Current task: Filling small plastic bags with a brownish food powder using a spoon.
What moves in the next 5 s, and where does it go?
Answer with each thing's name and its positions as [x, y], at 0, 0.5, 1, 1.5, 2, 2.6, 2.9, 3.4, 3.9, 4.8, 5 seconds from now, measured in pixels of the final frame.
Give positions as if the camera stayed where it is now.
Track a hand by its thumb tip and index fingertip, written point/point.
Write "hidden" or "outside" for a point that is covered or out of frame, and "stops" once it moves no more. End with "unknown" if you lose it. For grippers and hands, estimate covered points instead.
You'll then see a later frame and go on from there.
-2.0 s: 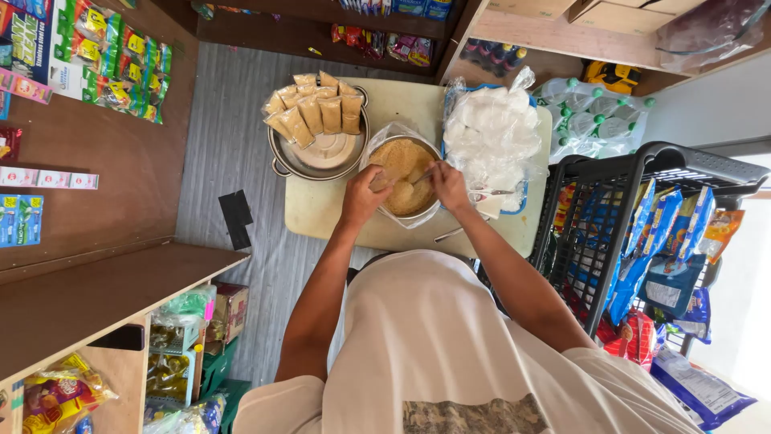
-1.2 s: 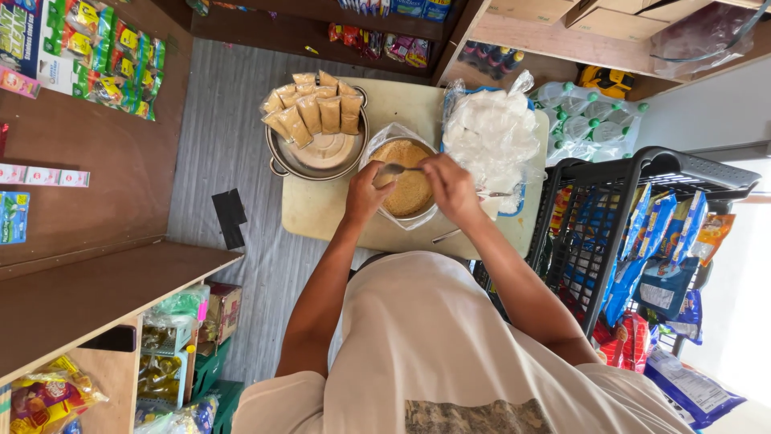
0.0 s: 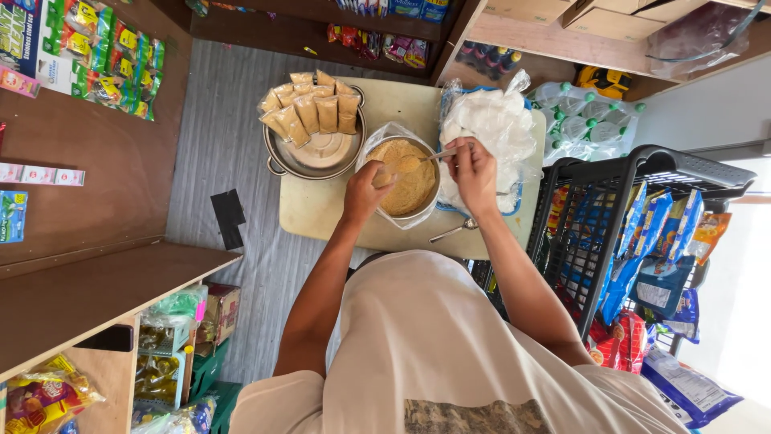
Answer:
metal scooping spoon: [429, 158] [427, 149] [415, 173] [437, 154] [417, 159] [417, 186] [432, 171] [401, 172] [418, 162] [429, 156] [406, 168]
right hand: [460, 142]/[447, 151] [450, 142]/[442, 143] [419, 165]/[414, 171] [471, 136]/[458, 146] [436, 158]/[429, 157] [426, 173]/[422, 182] [463, 154]/[452, 163] [414, 173]/[411, 169] [430, 152]/[427, 154] [463, 138]/[450, 148] [421, 163]/[418, 162]

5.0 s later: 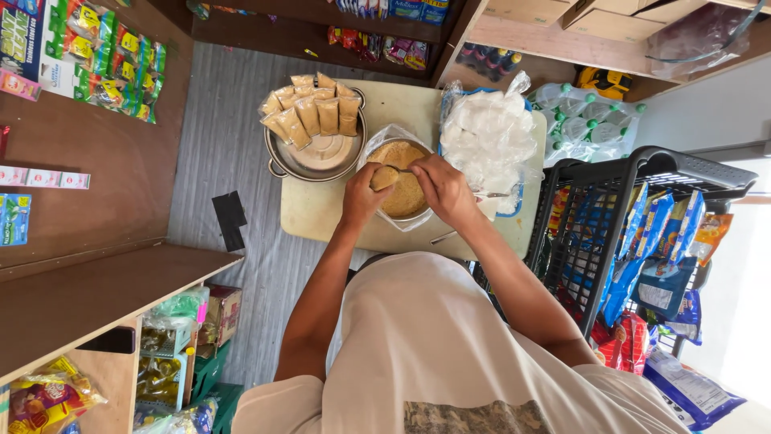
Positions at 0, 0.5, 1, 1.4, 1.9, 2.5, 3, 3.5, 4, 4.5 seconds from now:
metal scooping spoon: [404, 171] [419, 162] [425, 176] [429, 160] [430, 153] [413, 190] [439, 161] [413, 167] [428, 175] [405, 188]
right hand: [419, 167]/[416, 165] [434, 154]/[431, 155] [451, 160]/[440, 169] [461, 144]/[449, 150] [462, 144]/[453, 148] [428, 175]/[424, 183] [474, 140]/[460, 150] [432, 162]/[428, 162] [443, 164]/[440, 167] [415, 177]/[413, 182]

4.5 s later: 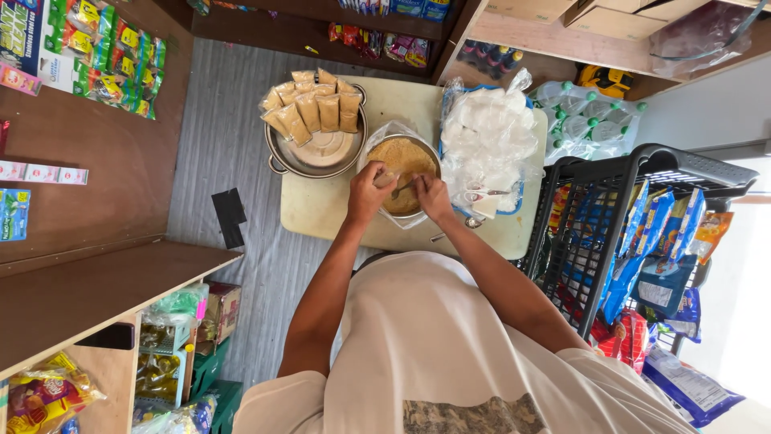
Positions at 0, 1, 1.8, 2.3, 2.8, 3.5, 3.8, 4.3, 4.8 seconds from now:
metal scooping spoon: [406, 186] [404, 174] [429, 183] stops
small plastic bag of brown powder: [384, 178] [392, 177] [391, 167] [428, 166] [423, 159] [433, 184] [439, 191] [426, 188] [442, 187]
left hand: [397, 178]/[384, 169] [404, 180]/[389, 167] [395, 162]/[415, 146] [442, 177]/[418, 131] [419, 172]/[421, 175] [432, 190]/[433, 175] [442, 199]/[444, 182] [406, 174]/[424, 170] [424, 206]/[422, 162]
right hand: [416, 175]/[414, 179] [421, 172]/[418, 169] [425, 185]/[430, 162] [425, 195]/[426, 178] [429, 185]/[430, 176] [446, 166]/[453, 158] [446, 170]/[432, 165] [439, 215]/[431, 194] [463, 182]/[455, 169]

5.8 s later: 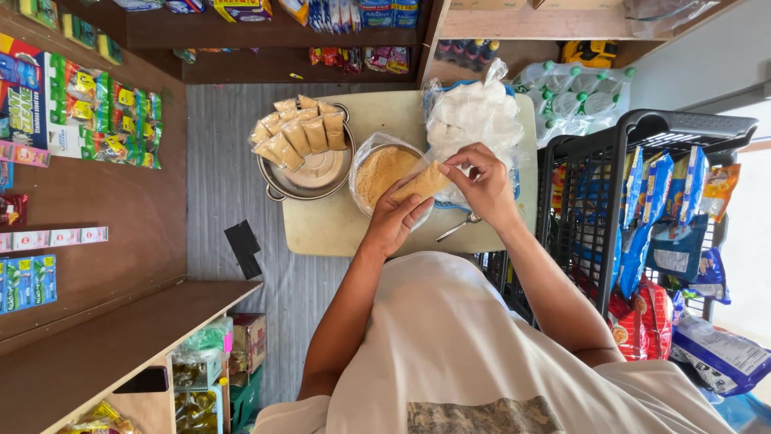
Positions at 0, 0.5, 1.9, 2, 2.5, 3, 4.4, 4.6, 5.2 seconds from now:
small plastic bag of brown powder: [423, 184] [424, 187] [413, 195] [413, 196] [398, 199] [395, 196] [268, 154] stops
left hand: [416, 196]/[420, 174] [412, 201]/[419, 176] [398, 199]/[400, 189] [395, 199]/[398, 189] [391, 209]/[379, 183] [384, 202]/[383, 190] [268, 157]/[257, 143] [267, 158]/[253, 144] [396, 150]/[393, 153]
right hand: [443, 170]/[447, 163] [441, 172]/[444, 172] [423, 186]/[422, 183] [424, 185]/[419, 184] [412, 208]/[408, 199] [424, 192]/[414, 189] [428, 190]/[421, 186] [430, 190]/[424, 185] [485, 189]/[487, 178]

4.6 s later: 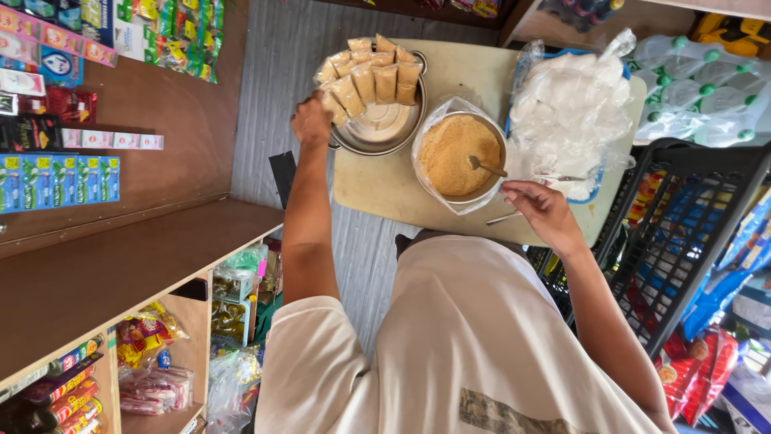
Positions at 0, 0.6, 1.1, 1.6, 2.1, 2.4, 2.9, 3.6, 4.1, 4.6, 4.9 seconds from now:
small clear plastic bag: hidden hidden [575, 175] [584, 172] [544, 184] [524, 179] [509, 174] [509, 184] [502, 187] [481, 184] [477, 191]
left hand: [331, 114]/[319, 97] [483, 140]/[476, 142] [522, 178]/[525, 168] [515, 180]/[514, 169] [539, 195]/[541, 179] [504, 164]/[503, 160] [484, 160]/[473, 143] [506, 194]/[499, 186] [498, 198]/[470, 189] [452, 205]/[446, 194] [486, 216]/[476, 172]
right hand: [512, 195]/[504, 187] [568, 199]/[575, 188] [574, 194]/[576, 186] [598, 183]/[600, 180] [561, 173]/[555, 179] [543, 206]/[541, 201] [566, 173]/[560, 185] [535, 205]/[553, 178] [523, 211]/[531, 196] [537, 180]/[537, 175] [507, 193]/[508, 183]

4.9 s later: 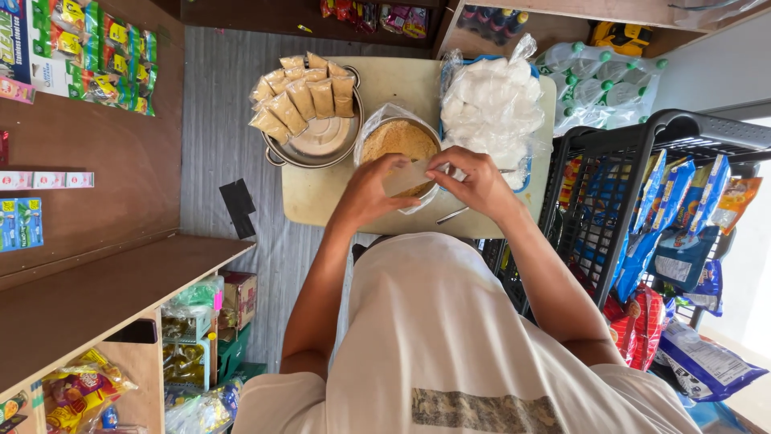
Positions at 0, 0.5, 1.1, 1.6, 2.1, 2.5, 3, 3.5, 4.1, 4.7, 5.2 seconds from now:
metal scooping spoon: [424, 164] [424, 164] [413, 154] [410, 152] [440, 135] [391, 161] [418, 126] [416, 145] [386, 161] [412, 161] [430, 143]
small clear plastic bag: [407, 178] [384, 163] [354, 167] [367, 168] [385, 156] [381, 161] [370, 162] stops
left hand: [418, 201]/[404, 161] [392, 176]/[378, 168] [362, 176]/[345, 166] [361, 181]/[351, 170] [370, 171]/[366, 158] [383, 170]/[373, 152] [369, 176]/[356, 163] [369, 176]/[356, 161] [378, 175]/[365, 160] [368, 175]/[356, 162] [369, 174]/[358, 160]
right hand: [431, 175]/[431, 167] [444, 148]/[446, 139] [414, 148]/[413, 145] [418, 141]/[416, 145] [474, 119]/[464, 122] [403, 159]/[398, 155] [433, 118]/[429, 117] [434, 132]/[426, 137] [404, 157]/[397, 153] [413, 153]/[412, 155] [459, 125]/[448, 129]

